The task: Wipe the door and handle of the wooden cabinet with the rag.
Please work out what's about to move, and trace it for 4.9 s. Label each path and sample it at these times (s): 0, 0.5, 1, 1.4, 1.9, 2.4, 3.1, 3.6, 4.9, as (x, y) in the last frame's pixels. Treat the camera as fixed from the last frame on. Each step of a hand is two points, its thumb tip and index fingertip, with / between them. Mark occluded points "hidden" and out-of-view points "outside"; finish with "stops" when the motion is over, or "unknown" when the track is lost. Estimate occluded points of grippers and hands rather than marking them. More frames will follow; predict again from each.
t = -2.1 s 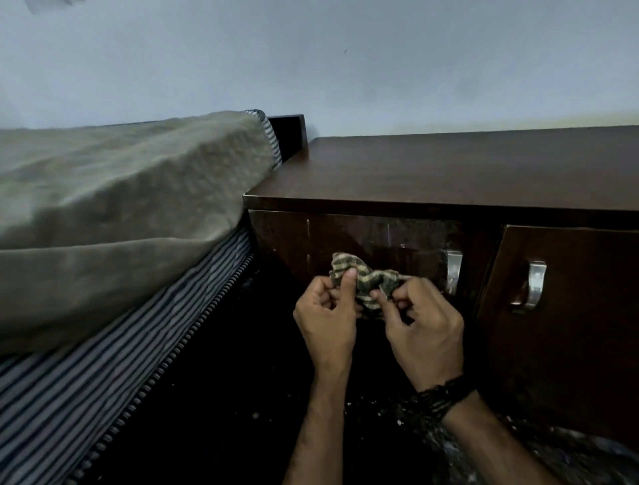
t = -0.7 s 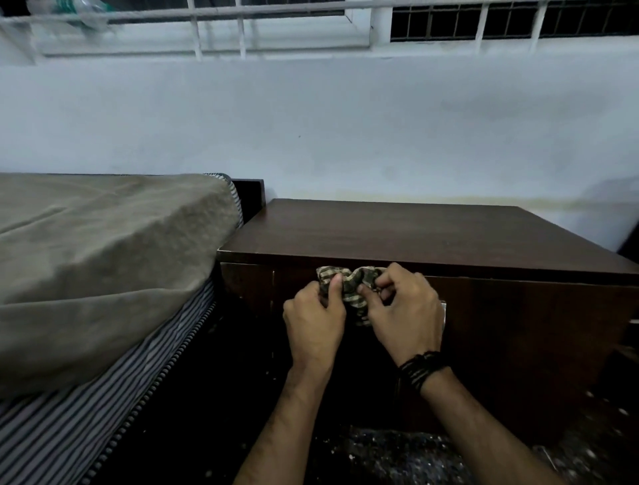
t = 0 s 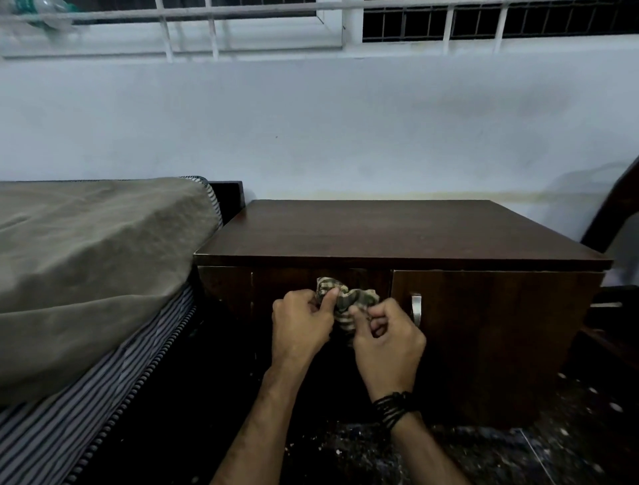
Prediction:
checkered cloth rag: (345, 301) (357, 293) (358, 278) (365, 290) (344, 280) (373, 334) (361, 337) (333, 364) (214, 261)
left hand: (339, 285)/(327, 315) (346, 274)/(342, 304) (345, 265)/(348, 297) (354, 270)/(349, 303) (330, 270)/(333, 301) (364, 317)/(357, 343) (350, 322)/(348, 346) (321, 353)/(321, 384) (193, 251)/(208, 273)
right hand: (352, 309)/(367, 323) (368, 290)/(382, 292) (371, 271)/(383, 268) (376, 283)/(387, 285) (355, 280)/(365, 277) (390, 320)/(396, 319) (368, 329)/(378, 327) (340, 363)/(348, 360) (227, 266)/(232, 255)

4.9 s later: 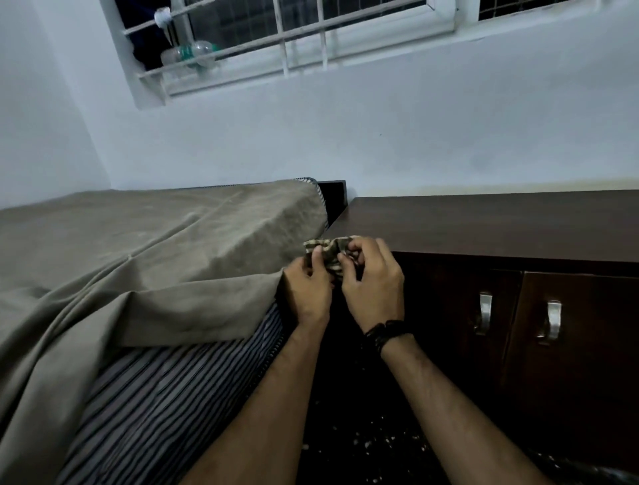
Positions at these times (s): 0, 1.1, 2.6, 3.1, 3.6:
checkered cloth rag: (332, 254) (327, 267) (371, 333) (386, 344) (401, 410)
left hand: (315, 245)/(324, 265) (315, 275)/(316, 292) (355, 318)/(364, 345) (369, 325)/(369, 354) (381, 397)/(386, 419)
right hand: (345, 258)/(350, 249) (347, 290)/(340, 273) (389, 354)/(387, 332) (402, 364)/(407, 343) (417, 427)/(421, 413)

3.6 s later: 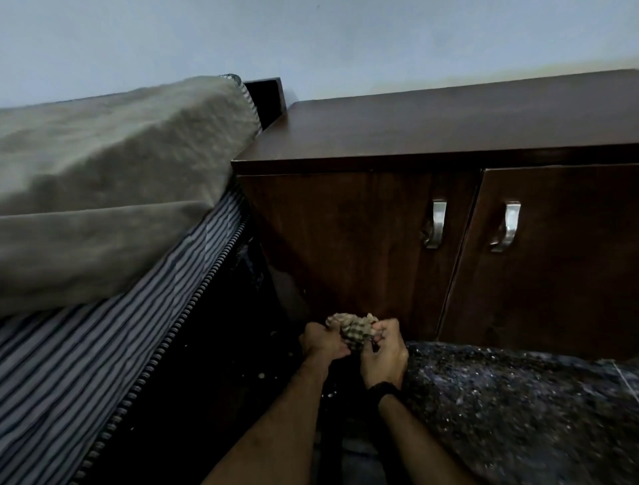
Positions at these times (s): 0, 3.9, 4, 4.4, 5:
checkered cloth rag: (354, 330) (367, 328) (374, 324) (380, 281) (325, 145)
right hand: (370, 344)/(373, 331) (388, 338)/(383, 329) (396, 331)/(391, 323) (401, 285)/(396, 275) (359, 157)/(351, 126)

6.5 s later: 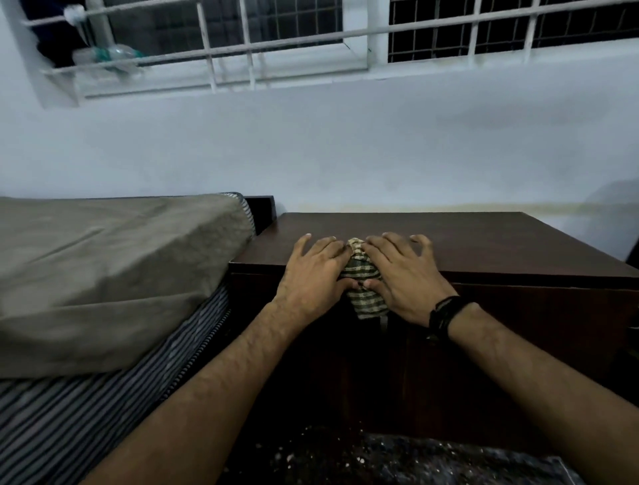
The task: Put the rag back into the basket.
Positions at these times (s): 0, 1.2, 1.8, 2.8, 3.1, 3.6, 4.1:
checkered cloth rag: (362, 278) (315, 278) (442, 287) outside outside outside outside
left hand: (357, 278)/(352, 241) (308, 266)/(307, 240) (438, 272)/(431, 246) (637, 275)/(622, 259) outside outside outside
right hand: (364, 279)/(365, 243) (317, 266)/(314, 245) (450, 279)/(443, 249) outside outside outside outside

